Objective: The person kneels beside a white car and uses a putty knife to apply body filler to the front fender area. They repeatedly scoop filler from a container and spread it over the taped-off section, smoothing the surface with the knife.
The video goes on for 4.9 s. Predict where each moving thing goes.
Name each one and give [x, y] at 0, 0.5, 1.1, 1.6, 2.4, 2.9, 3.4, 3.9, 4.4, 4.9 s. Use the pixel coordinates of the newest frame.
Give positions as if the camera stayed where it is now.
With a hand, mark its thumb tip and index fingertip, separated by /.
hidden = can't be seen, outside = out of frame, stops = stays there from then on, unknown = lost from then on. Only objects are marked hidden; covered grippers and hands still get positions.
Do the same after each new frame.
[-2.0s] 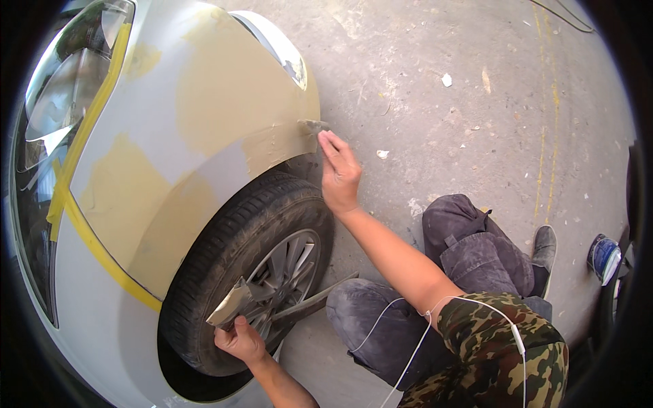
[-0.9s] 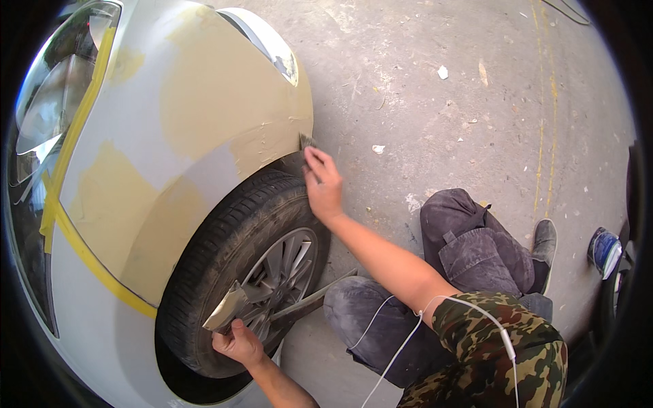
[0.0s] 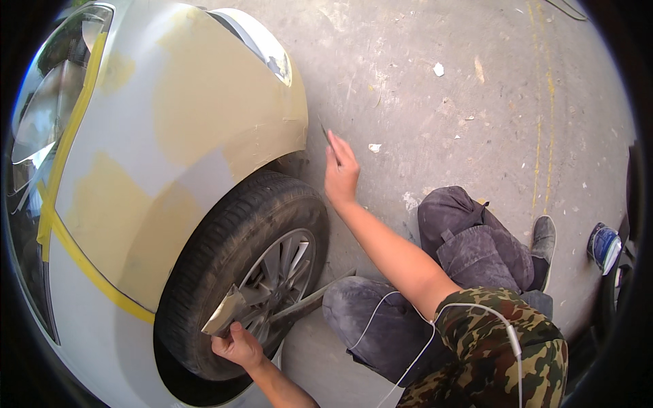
wide metal filler spreader: [326, 137] [329, 166] [286, 307] [329, 276] [387, 229] [484, 87] [526, 53] [563, 41] [583, 68] [583, 68]
small putty knife loaded with filler: [225, 312] [229, 312] [292, 315] [302, 317] [303, 229] [457, 56] [511, 31] [552, 23] [574, 45] [574, 45]
long rusty metal scraper blade: [310, 298] [310, 298] [310, 298] [310, 298] [310, 298] [310, 298] [310, 298] [310, 298] [310, 318] [302, 380]
left hand: [234, 324]/[221, 311] [239, 322]/[225, 308] [322, 260]/[320, 246] [329, 260]/[330, 248] [337, 206]/[334, 188] [368, 161]/[366, 152] [264, 322]/[263, 325] [326, 352]/[330, 361] [321, 304]/[325, 303] [321, 354]/[318, 355]
right hand: [326, 152]/[327, 135] [333, 174]/[331, 158] [374, 213]/[344, 187] [394, 235]/[365, 237] [420, 161]/[403, 148] [483, 88]/[478, 80] [532, 51]/[535, 54] [541, 46]/[540, 48] [540, 90]/[540, 91] [368, 319]/[354, 319]

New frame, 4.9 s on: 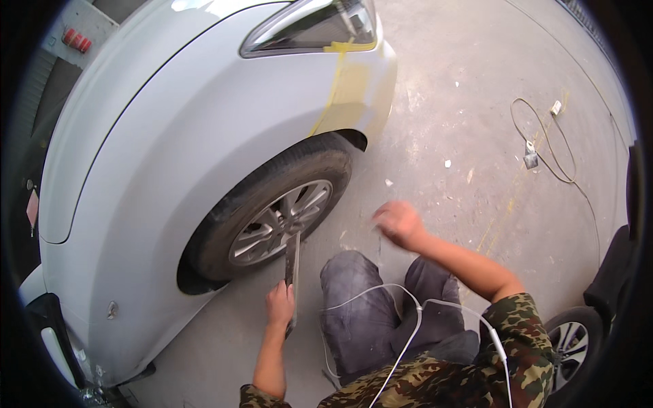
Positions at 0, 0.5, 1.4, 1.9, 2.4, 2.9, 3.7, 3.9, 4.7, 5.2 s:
long rusty metal scraper blade: [292, 280] [463, 188] [431, 103] [422, 101] [413, 105] [421, 111] [421, 106] [416, 105] [423, 115] [418, 108]
left hand: [292, 286]/[287, 286] [344, 229]/[355, 217] [373, 134]/[380, 125] [370, 129]/[375, 120] [358, 133]/[367, 125] [349, 150]/[358, 141] [369, 129]/[376, 121] [362, 128]/[372, 121] [353, 153]/[360, 144] [367, 131]/[376, 124]
right hand: [384, 226]/[379, 218] [383, 216]/[377, 207] [365, 146]/[371, 126] [363, 143]/[371, 121] [357, 145]/[363, 122] [348, 159]/[353, 135] [363, 141]/[368, 121] [360, 142]/[366, 119] [349, 159]/[353, 137] [364, 141]/[369, 121]

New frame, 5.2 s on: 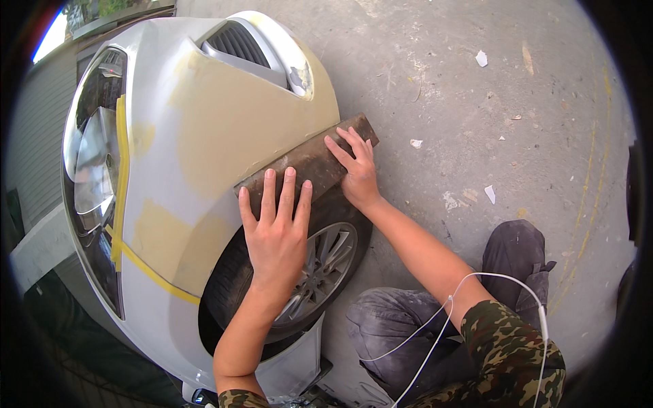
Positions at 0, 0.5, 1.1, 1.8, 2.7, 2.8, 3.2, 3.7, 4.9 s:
long rusty metal scraper blade: [307, 165] [300, 173] [314, 185] [301, 168] [382, 190] [387, 188] [290, 94] [357, 185] [342, 324]
left hand: [297, 212]/[306, 186] [293, 218]/[298, 196] [306, 237]/[315, 209] [288, 215]/[300, 189] [356, 225]/[361, 200] [368, 209]/[371, 189] [342, 185]/[341, 173] [380, 205]/[367, 181] [361, 329]/[343, 309]
right hand: [345, 162]/[326, 141] [341, 171]/[318, 150] [354, 182]/[332, 163] [341, 169]/[318, 147] [408, 185]/[386, 173] [412, 180]/[392, 170] [563, 154]/[569, 137] unknown

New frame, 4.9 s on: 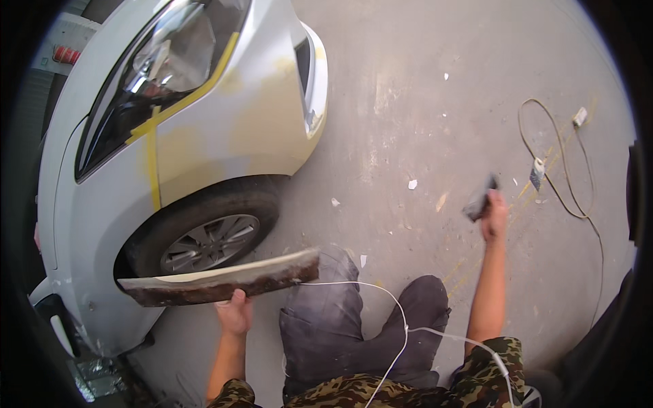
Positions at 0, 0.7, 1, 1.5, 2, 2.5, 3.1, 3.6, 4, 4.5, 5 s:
wide metal filler spreader: [481, 199] [286, 241] [313, 172] [294, 152] [298, 147] [321, 145] [280, 245] [312, 167] [318, 134] [260, 262] [301, 237]
long rusty metal scraper blade: [222, 282] [201, 280] [191, 280] [194, 277] [194, 278] [192, 287] [205, 261] [201, 287] [204, 276] [214, 266] [217, 259]
left hand: [238, 291]/[227, 269] [208, 295]/[208, 275] [195, 295]/[190, 270] [202, 291]/[197, 271] [199, 293]/[194, 273] [195, 299]/[186, 277] [202, 277]/[202, 251] [202, 298]/[194, 276] [208, 287]/[203, 267] [222, 277]/[224, 261] [233, 265]/[221, 247]
right hand: [493, 193]/[490, 188] [298, 226]/[298, 226] [325, 169]/[324, 162] [304, 154]/[304, 146] [306, 148]/[304, 144] [326, 146]/[327, 143] [307, 242]/[299, 236] [318, 158]/[316, 161] [328, 132]/[326, 134] [286, 256]/[279, 248] [309, 241]/[306, 227]

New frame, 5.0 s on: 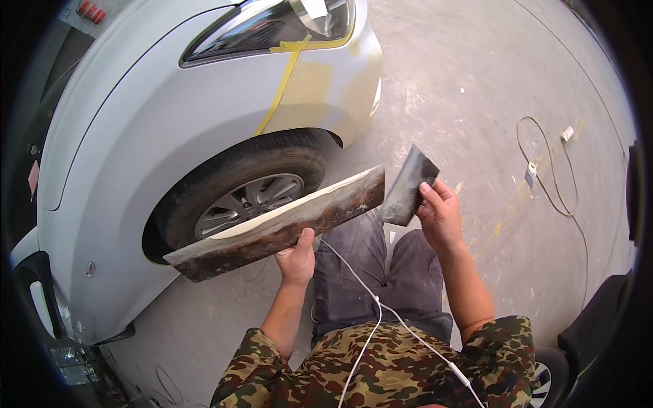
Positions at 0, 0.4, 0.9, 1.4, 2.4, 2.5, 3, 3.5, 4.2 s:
wide metal filler spreader: [409, 186] [391, 182] [353, 196] [322, 199] [441, 209] [434, 198] [463, 136] [529, 147] [551, 184]
long rusty metal scraper blade: [278, 226] [278, 237] [285, 218] [267, 226] [290, 229] [290, 229] [308, 225] stops
left hand: [306, 232]/[289, 209] [332, 234]/[327, 216] [355, 235]/[351, 218] [323, 225]/[319, 213] [296, 239]/[296, 238] [296, 244]/[295, 248] [304, 226]/[302, 210] [269, 140]/[285, 83] [489, 142]/[483, 133]
right hand: [426, 184]/[416, 175] [404, 177]/[395, 171] [363, 184]/[357, 181] [343, 187]/[345, 198] [453, 210]/[450, 202] [446, 198]/[443, 190] [478, 137]/[472, 129] [539, 154]/[536, 148] [555, 189]/[554, 184]

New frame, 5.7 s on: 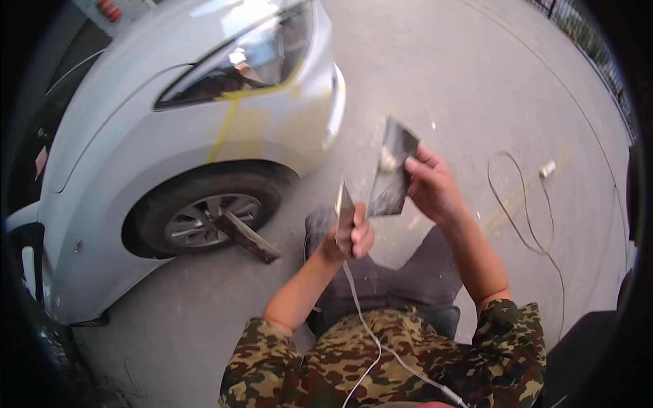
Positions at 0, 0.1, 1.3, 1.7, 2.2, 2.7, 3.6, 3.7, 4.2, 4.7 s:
wide metal filler spreader: [392, 168] [360, 182] [403, 84] [431, 129] [409, 104] [323, 116] [344, 96] [334, 80] [301, 45] [308, 46]
small putty knife loaded with filler: [345, 216] [313, 241] [376, 100] [380, 118] [348, 97] [267, 108] [276, 120] [268, 124] [241, 115] [248, 112]
left hand: [360, 223]/[370, 217] [315, 243]/[327, 241] [365, 127]/[361, 127] [363, 150]/[358, 148] [342, 151]/[345, 139] [286, 154]/[286, 139] [279, 168]/[279, 159] [271, 170]/[269, 159] [247, 160]/[248, 153] [252, 155]/[254, 148]
right hand: [436, 163]/[423, 147] [371, 168]/[351, 152] [408, 92]/[402, 85] [438, 131]/[433, 125] [422, 113]/[419, 101] [332, 126]/[323, 111] [357, 107]/[346, 97] [350, 92]/[335, 83] [314, 60]/[297, 52] [320, 60]/[303, 53]

